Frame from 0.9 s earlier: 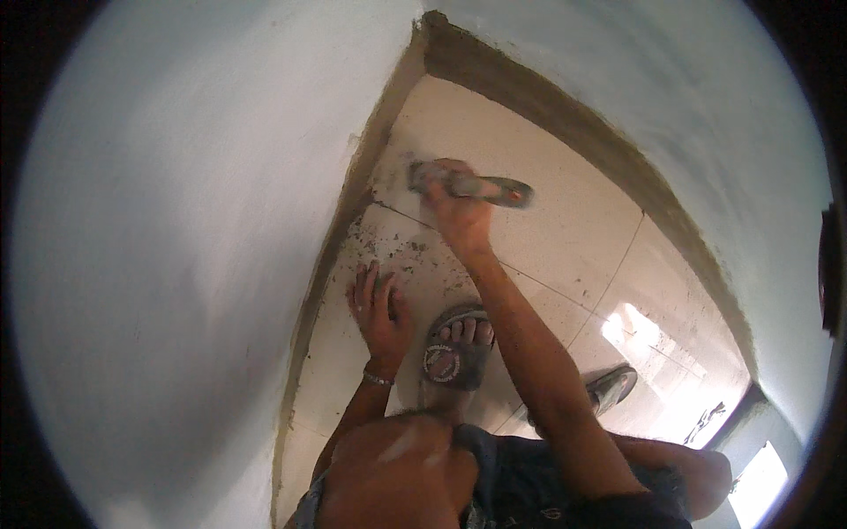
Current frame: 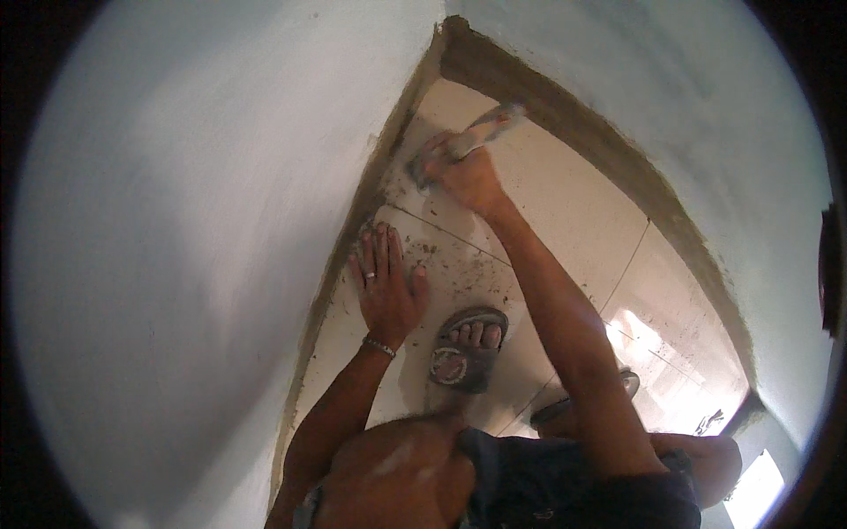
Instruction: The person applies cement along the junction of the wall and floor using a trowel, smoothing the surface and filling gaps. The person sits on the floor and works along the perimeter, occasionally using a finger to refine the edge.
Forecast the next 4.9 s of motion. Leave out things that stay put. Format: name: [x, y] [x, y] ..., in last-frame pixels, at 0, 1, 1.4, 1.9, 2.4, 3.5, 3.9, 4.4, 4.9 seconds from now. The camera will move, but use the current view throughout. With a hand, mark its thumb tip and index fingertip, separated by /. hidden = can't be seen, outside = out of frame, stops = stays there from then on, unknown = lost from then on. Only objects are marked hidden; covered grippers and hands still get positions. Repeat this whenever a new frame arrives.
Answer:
putty knife with metal blade: [466, 142] [464, 145] [463, 133] [435, 251] [424, 214] [415, 204] [415, 203] [423, 202] [422, 200]
left hand: [418, 268]/[390, 231] [417, 267]/[390, 229] [416, 267]/[389, 232] [406, 215]/[419, 208] [401, 208]/[416, 211] [394, 198]/[399, 208] [396, 197]/[401, 200] stops
right hand: [426, 169]/[424, 155] [432, 144]/[438, 131] [420, 143]/[427, 133] [450, 230]/[442, 199] [434, 243]/[435, 207] [422, 220]/[413, 202] [424, 229]/[414, 208] [437, 225]/[433, 203] [430, 223]/[432, 209]

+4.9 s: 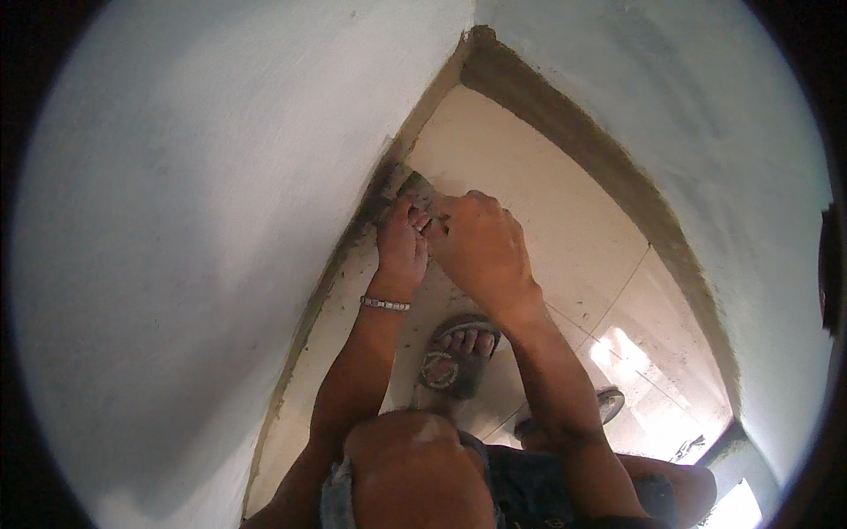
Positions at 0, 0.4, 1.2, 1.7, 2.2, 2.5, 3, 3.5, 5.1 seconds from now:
putty knife with metal blade: [431, 202] [426, 203] [433, 192] [438, 188] [445, 180] [450, 189] [546, 264] [601, 260] [620, 214]
left hand: [408, 193]/[413, 196] [401, 195]/[411, 199] [408, 181]/[416, 188] [409, 181]/[417, 182] [418, 172]/[427, 177] [420, 185]/[428, 190] [468, 166]/[463, 142] [381, 302]/[370, 276] [462, 380]/[409, 380]
right hand: [439, 225]/[442, 212] [433, 225]/[437, 212] [445, 207]/[445, 199] [445, 202]/[444, 185] [458, 189]/[454, 176] [459, 203]/[455, 187] [572, 274]/[570, 260] [615, 276]/[610, 257] [619, 234]/[622, 216]

